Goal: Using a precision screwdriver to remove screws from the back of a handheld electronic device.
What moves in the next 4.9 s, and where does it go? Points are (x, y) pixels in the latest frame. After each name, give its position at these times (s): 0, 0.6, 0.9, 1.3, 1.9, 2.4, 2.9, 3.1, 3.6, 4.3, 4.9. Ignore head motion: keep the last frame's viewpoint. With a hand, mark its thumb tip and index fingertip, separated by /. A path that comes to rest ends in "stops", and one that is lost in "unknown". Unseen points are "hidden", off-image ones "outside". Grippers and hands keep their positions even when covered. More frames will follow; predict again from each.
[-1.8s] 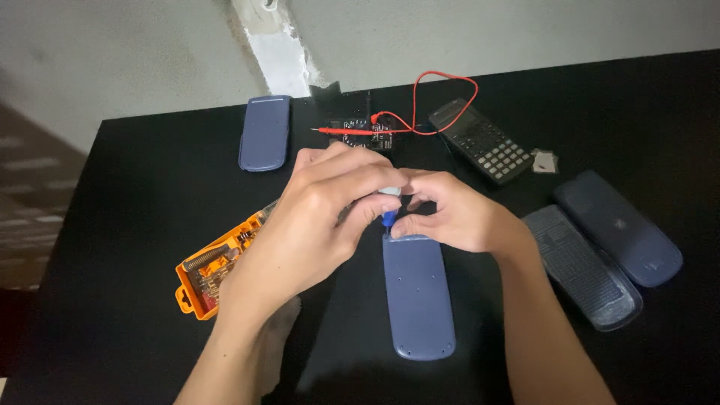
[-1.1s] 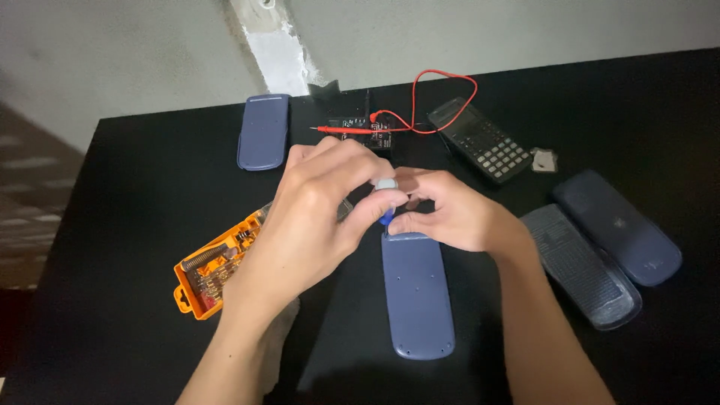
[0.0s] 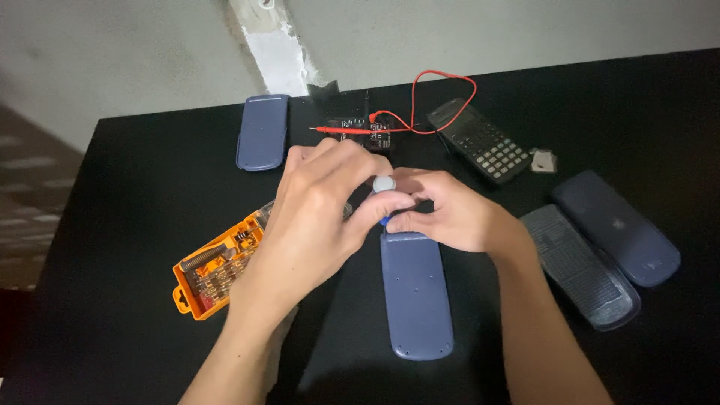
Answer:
left hand: (409, 199)/(389, 185) (399, 198)/(393, 195) (399, 198)/(402, 193) (397, 197)/(405, 192) (404, 197)/(398, 174) (401, 198)/(406, 181) (392, 198)/(409, 203) (382, 196)/(408, 190) (410, 194)/(410, 159) (392, 192)/(394, 185) (395, 200)/(404, 169)
right hand: (385, 225)/(403, 218) (393, 230)/(387, 214) (395, 229)/(387, 211) (397, 230)/(385, 210) (399, 231)/(382, 212) (409, 240)/(396, 230) (407, 240)/(402, 233) (411, 240)/(397, 233) stops

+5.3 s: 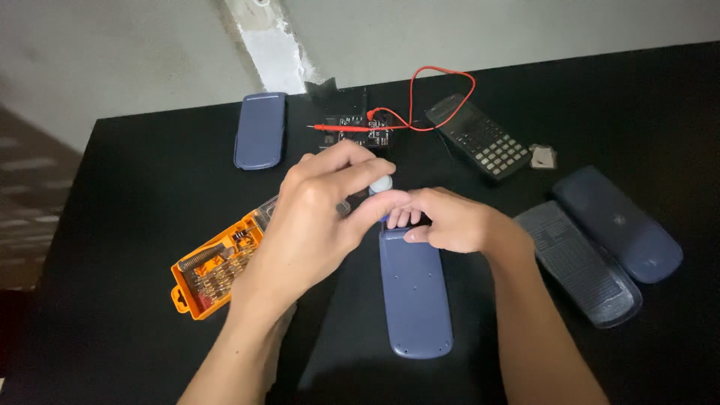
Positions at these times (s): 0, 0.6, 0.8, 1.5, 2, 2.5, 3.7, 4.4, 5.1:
blue precision screwdriver with grey cap: (382, 202) (383, 210) (384, 211) (381, 208) (380, 208) (380, 209) (385, 219) (377, 201) (376, 206)
left hand: (403, 198)/(397, 172) (378, 195)/(401, 188) (379, 195)/(401, 189) (396, 192)/(405, 163) (388, 197)/(392, 189) (377, 194)/(398, 192) (349, 210)/(407, 235) (394, 191)/(410, 162) (394, 191)/(387, 196)

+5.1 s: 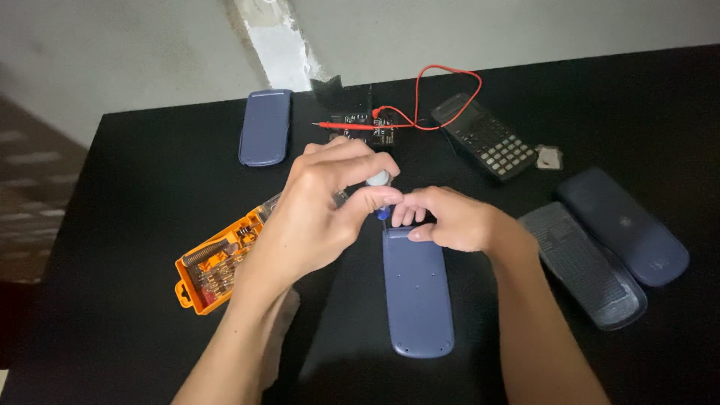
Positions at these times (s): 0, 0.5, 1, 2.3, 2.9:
blue precision screwdriver with grey cap: (381, 204) (385, 209) (384, 210) (383, 215) (247, 148)
blue calculator with screw holes in its back: (417, 291) (418, 292) (418, 291) (421, 290) (417, 275)
left hand: (400, 188)/(393, 194) (406, 196)/(395, 213) (403, 194)/(400, 219) (351, 201)/(391, 234) (241, 103)/(256, 92)
right hand: (414, 236)/(396, 226) (411, 237)/(400, 227) (414, 236)/(400, 229) (412, 234)/(407, 229) (399, 220)/(391, 214)

